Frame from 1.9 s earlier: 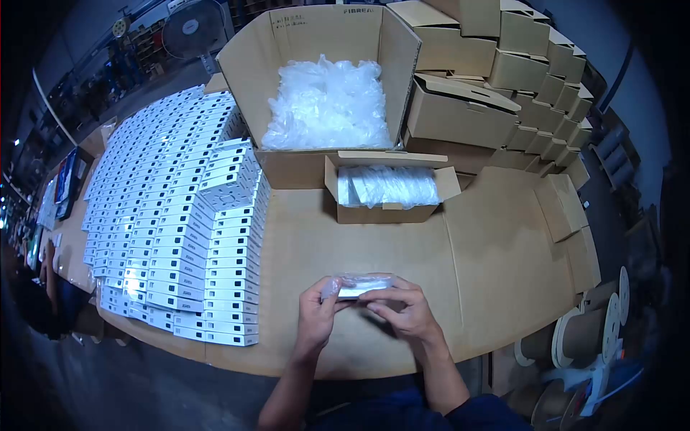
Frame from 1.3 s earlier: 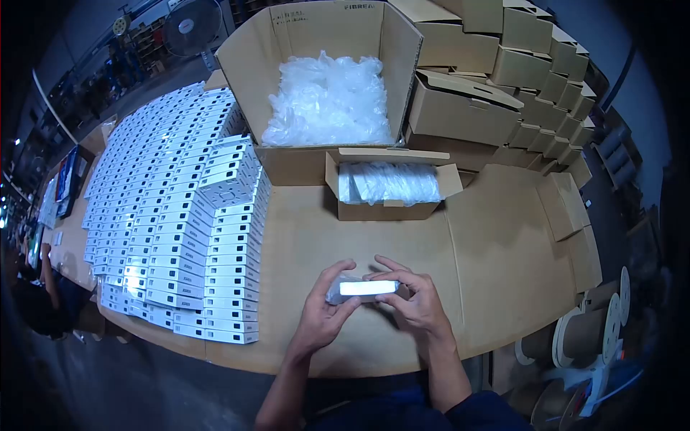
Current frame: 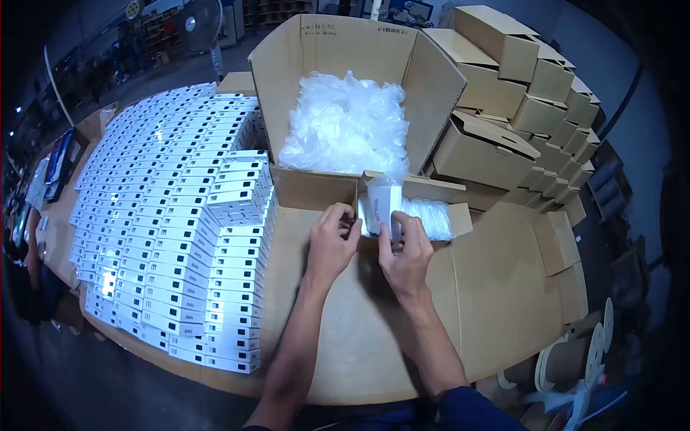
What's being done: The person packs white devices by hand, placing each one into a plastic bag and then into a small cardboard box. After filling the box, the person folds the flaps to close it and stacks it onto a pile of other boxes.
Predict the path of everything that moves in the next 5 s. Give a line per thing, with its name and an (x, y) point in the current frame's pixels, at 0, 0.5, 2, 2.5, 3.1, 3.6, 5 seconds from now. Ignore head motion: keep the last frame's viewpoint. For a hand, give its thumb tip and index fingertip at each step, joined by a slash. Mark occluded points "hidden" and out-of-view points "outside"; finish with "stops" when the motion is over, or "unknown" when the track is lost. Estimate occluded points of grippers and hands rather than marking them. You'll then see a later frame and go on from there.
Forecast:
small cardboard box with a flap lid: (408, 223) (405, 221) (401, 281) stops
left hand: (360, 222)/(352, 217) (357, 227)/(347, 224) (360, 240)/(356, 233) (346, 257)/(345, 234) (397, 305)/(370, 235) (401, 290)/(346, 223) (369, 307)/(374, 292)
right hand: (385, 227)/(393, 215) (365, 224)/(373, 206) (462, 278)/(450, 293) (424, 314)/(439, 265) (411, 301)/(442, 269) (399, 303)/(439, 269) (411, 321)/(416, 318)

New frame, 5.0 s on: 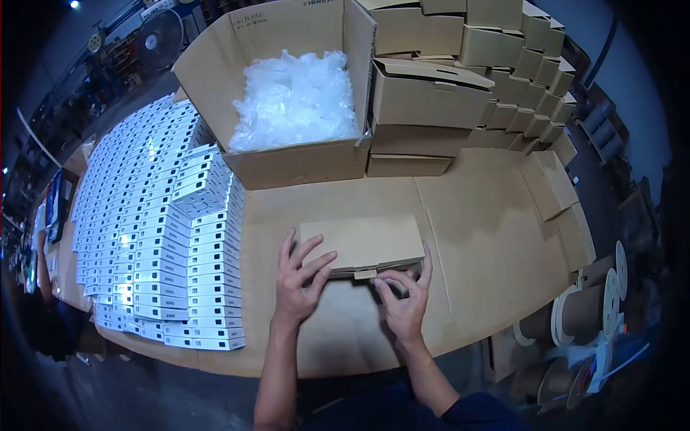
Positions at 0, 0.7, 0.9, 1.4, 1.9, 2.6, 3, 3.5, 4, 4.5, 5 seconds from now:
small cardboard box with a flap lid: (361, 245) (363, 242) (364, 243) (362, 242) (361, 239) (360, 239) (360, 238) (360, 237) (362, 227) (472, 246) (572, 259)
left hand: (329, 272)/(330, 255) (327, 281)/(346, 257) (328, 282)/(347, 259) (341, 276)/(349, 257) (344, 268)/(354, 252) (355, 270)/(347, 267) (354, 266)/(349, 266) (354, 262)/(346, 257) (358, 255)/(346, 241) (430, 246)/(433, 218) (553, 231)/(567, 224)
right hand: (378, 282)/(382, 278) (415, 258)/(421, 248) (418, 257)/(424, 254) (417, 258)/(421, 254) (383, 272)/(382, 255) (375, 269)/(380, 263) (376, 269)/(381, 260) (374, 267)/(377, 259) (379, 253)/(401, 226) (483, 281)/(510, 267) (566, 293)/(580, 291)

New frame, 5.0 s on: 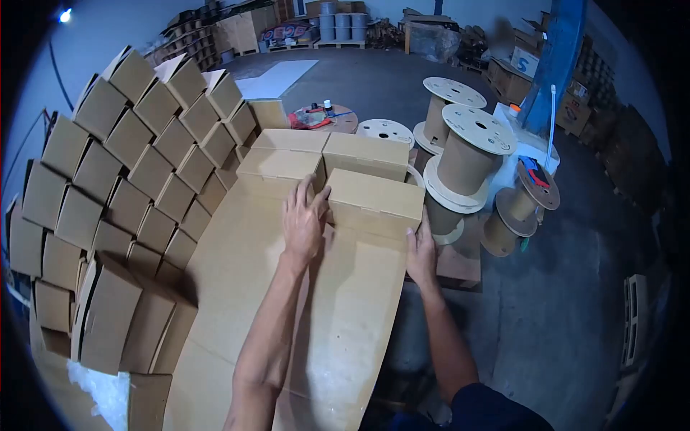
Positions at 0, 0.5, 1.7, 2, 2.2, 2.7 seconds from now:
small cardboard box with a flap lid: (374, 201) (363, 184) (366, 186) (370, 189) (368, 188) (359, 183)
left hand: (322, 213)/(326, 188) (317, 191)/(317, 174) (250, 165)/(246, 167) (251, 166)/(244, 169) (244, 167)/(243, 174) (238, 169)/(244, 166)
right hand: (411, 230)/(425, 205) (399, 211)/(407, 198) (407, 146)/(399, 145) (411, 147)/(401, 146) (422, 146)/(407, 141) (402, 182)/(409, 161)

